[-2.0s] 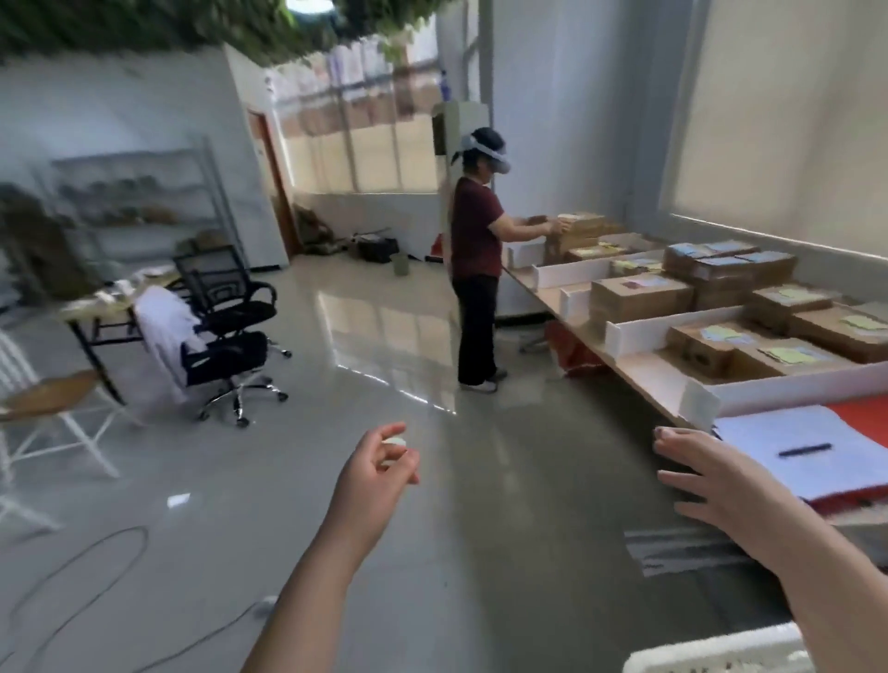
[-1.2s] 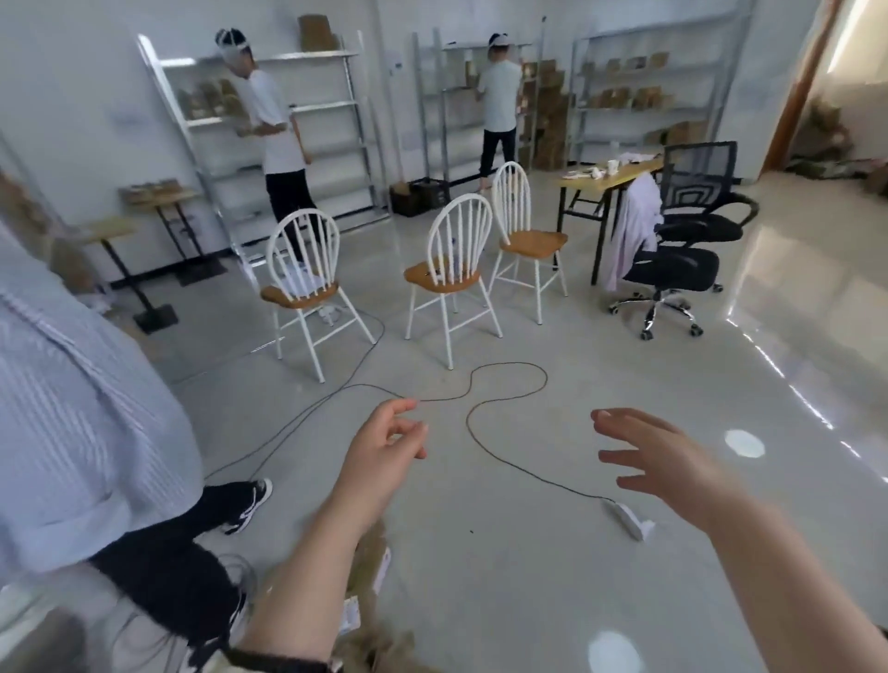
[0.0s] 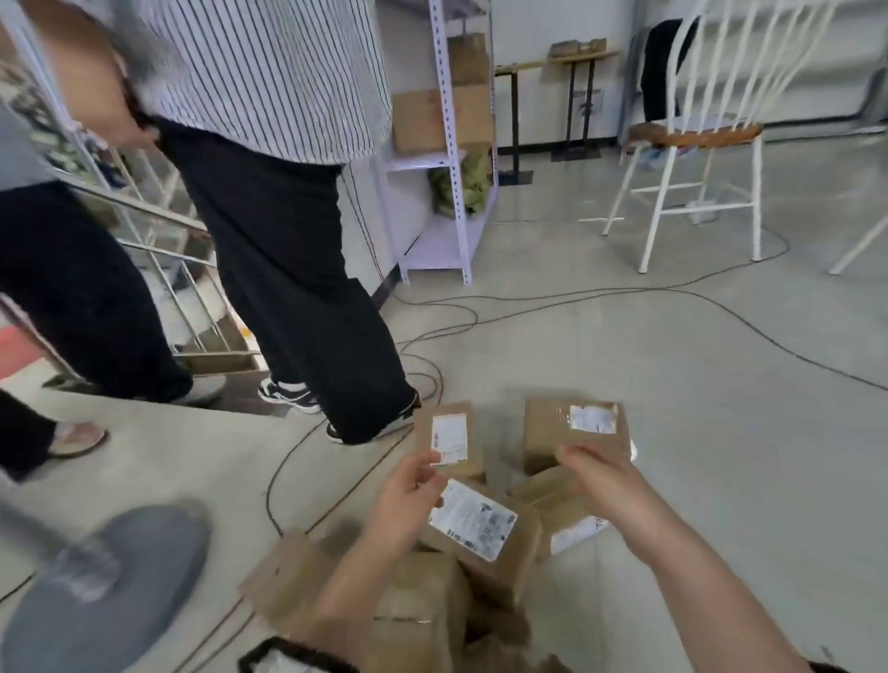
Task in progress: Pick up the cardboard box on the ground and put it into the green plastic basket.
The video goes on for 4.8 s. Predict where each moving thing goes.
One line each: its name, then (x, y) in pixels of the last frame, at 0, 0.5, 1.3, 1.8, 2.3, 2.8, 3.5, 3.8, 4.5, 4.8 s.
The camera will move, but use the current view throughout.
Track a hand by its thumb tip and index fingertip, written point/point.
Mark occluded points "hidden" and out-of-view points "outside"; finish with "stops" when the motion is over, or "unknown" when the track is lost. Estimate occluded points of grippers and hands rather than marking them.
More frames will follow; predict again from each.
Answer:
flat cardboard box with large white shipping label: (481, 530) (488, 528) (495, 538) (478, 520) outside hidden hidden hidden hidden hidden
left hand: (444, 470)/(445, 457) (449, 511)/(437, 491) (488, 543)/(471, 536) (478, 522)/(445, 509) outside unknown
right hand: (552, 451)/(546, 455) (515, 551)/(517, 550) (506, 550)/(528, 541) (516, 511)/(511, 493) outside unknown

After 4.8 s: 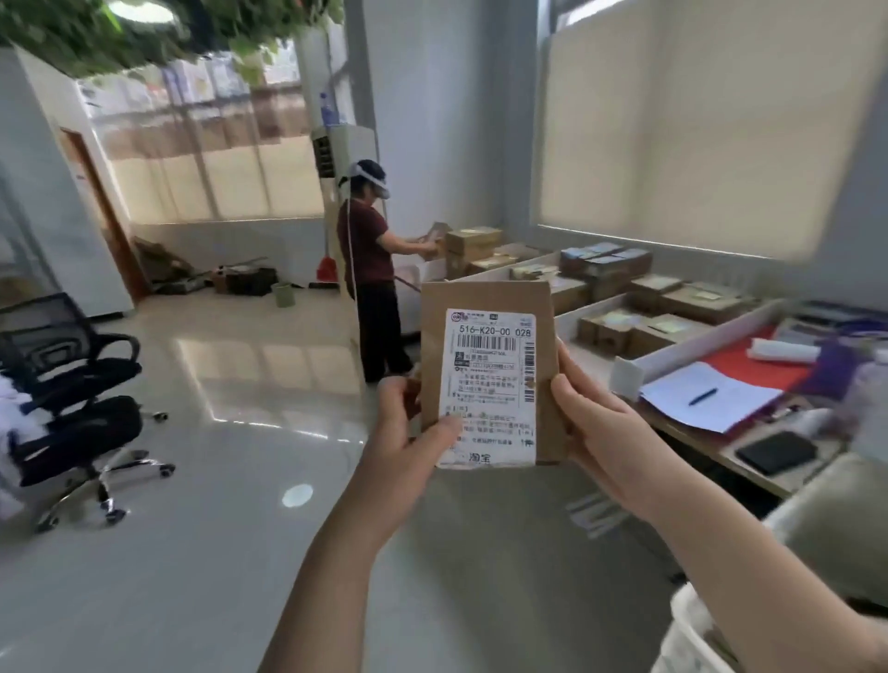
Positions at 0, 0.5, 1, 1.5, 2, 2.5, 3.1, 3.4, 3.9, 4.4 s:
flat cardboard box with large white shipping label: (491, 373) outside outside outside outside outside outside outside outside outside
left hand: (454, 417)/(437, 393) (843, 433)/(817, 412) outside outside outside outside outside outside outside outside
right hand: (546, 374)/(542, 326) outside outside outside outside outside outside outside outside outside

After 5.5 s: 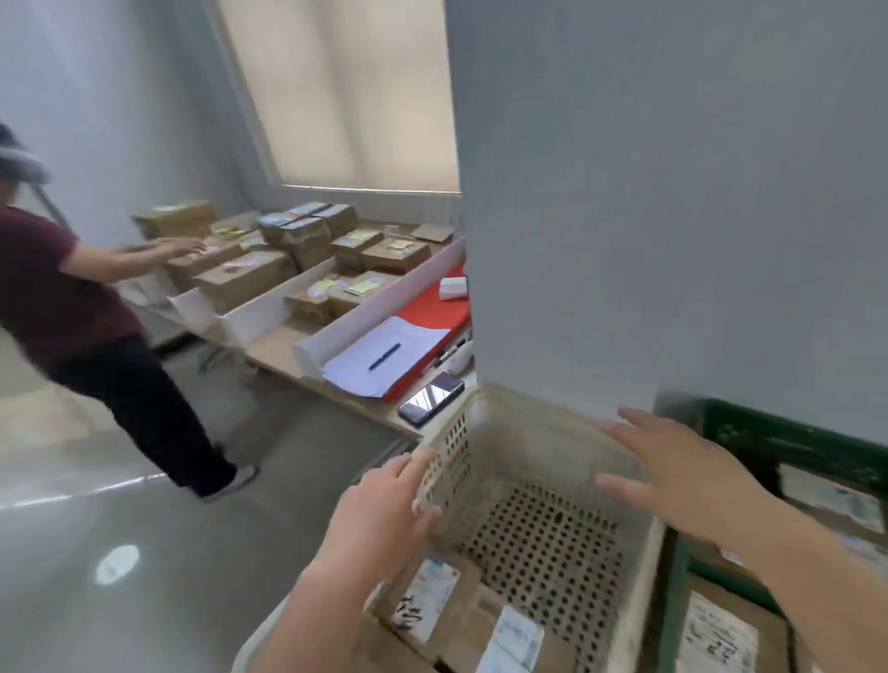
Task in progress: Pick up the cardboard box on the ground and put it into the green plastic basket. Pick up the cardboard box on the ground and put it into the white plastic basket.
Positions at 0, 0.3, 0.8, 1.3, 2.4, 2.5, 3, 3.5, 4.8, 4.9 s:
left hand: (439, 498)/(435, 437) outside/(67, 627) unknown
right hand: (586, 477)/(587, 412) (207, 647)/(221, 542) outside unknown

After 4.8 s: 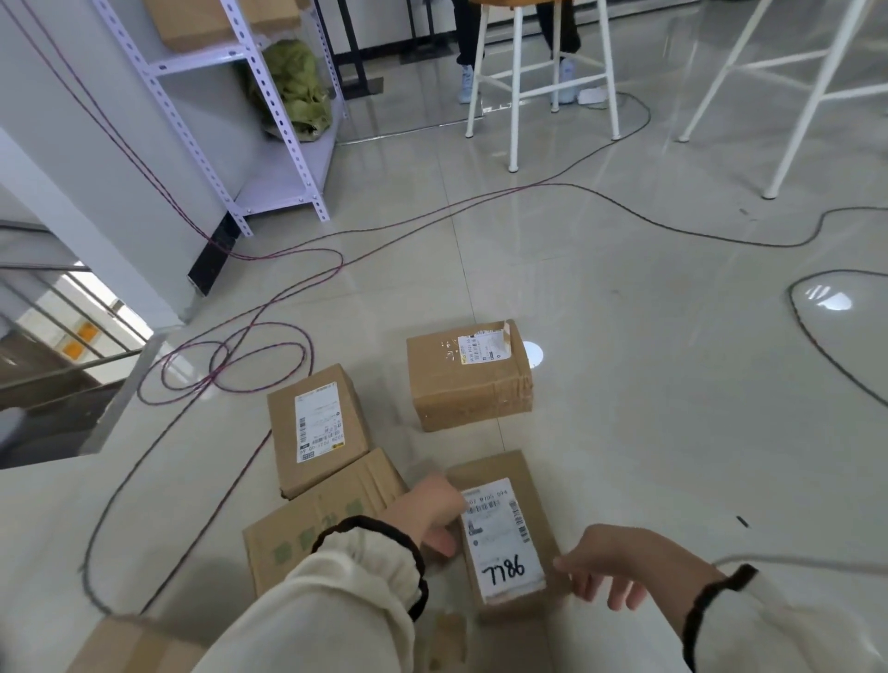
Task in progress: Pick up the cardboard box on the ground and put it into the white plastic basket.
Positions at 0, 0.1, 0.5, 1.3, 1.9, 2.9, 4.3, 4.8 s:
cardboard box with label marked 7786: (502, 534) (505, 532) (500, 524) outside hidden hidden hidden hidden
left hand: (461, 508)/(451, 502) (478, 522)/(461, 503) (480, 531)/(477, 502) outside unknown
right hand: (559, 561)/(582, 593) (547, 548)/(558, 543) (542, 544)/(531, 504) unknown

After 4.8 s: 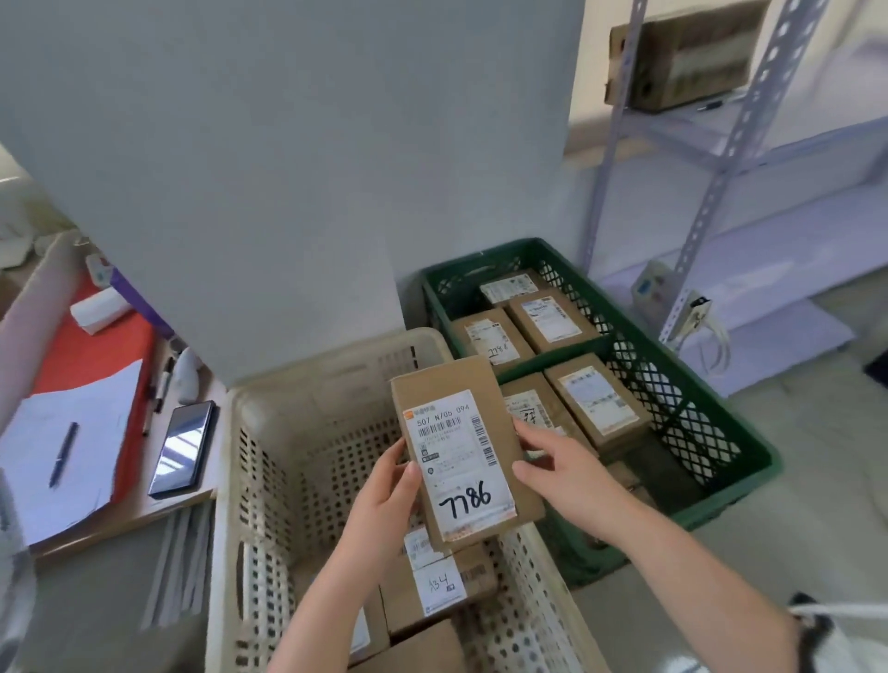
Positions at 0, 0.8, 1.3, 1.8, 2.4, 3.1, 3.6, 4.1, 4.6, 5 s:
cardboard box with label marked 7786: (463, 452) (514, 395) (465, 513) (496, 652) (512, 664) (504, 659) (500, 651) (518, 668) hidden hidden
left hand: (414, 460)/(407, 434) (457, 428)/(442, 414) (419, 535)/(419, 528) (466, 664)/(455, 656) outside/(469, 652) (468, 661)/(468, 651) (461, 659)/(458, 650) (339, 613)/(328, 603) unknown
right hand: (510, 464)/(503, 410) (541, 408)/(518, 367) (489, 505)/(483, 489) (501, 628)/(496, 641) (520, 655)/(523, 640) (530, 624)/(523, 638) (511, 640)/(507, 643) (384, 531)/(399, 536) outside unknown

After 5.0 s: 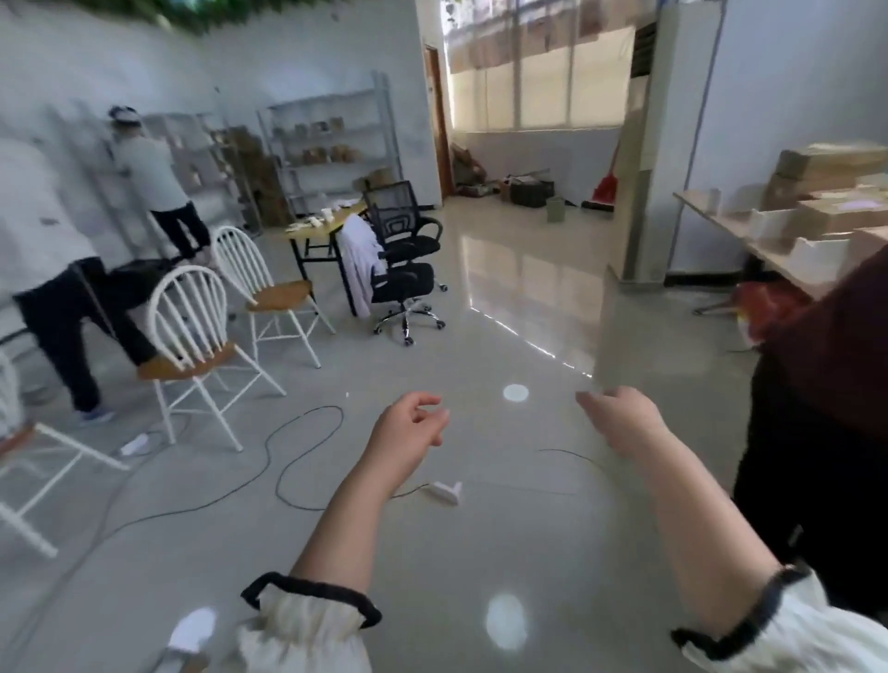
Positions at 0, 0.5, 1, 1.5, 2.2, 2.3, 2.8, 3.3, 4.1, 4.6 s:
taped cardboard box with small torn white and yellow label: (180, 662) (180, 662) (180, 662) (180, 662) outside outside outside outside outside outside
left hand: (444, 411)/(442, 402) (95, 560)/(88, 553) outside outside outside outside outside outside outside outside
right hand: (584, 397)/(599, 419) (236, 466)/(243, 440) (104, 555)/(101, 531) (129, 572)/(125, 556) (180, 667)/(184, 651) outside/(186, 662) outside (200, 669)/outside outside (139, 660)/(125, 667)

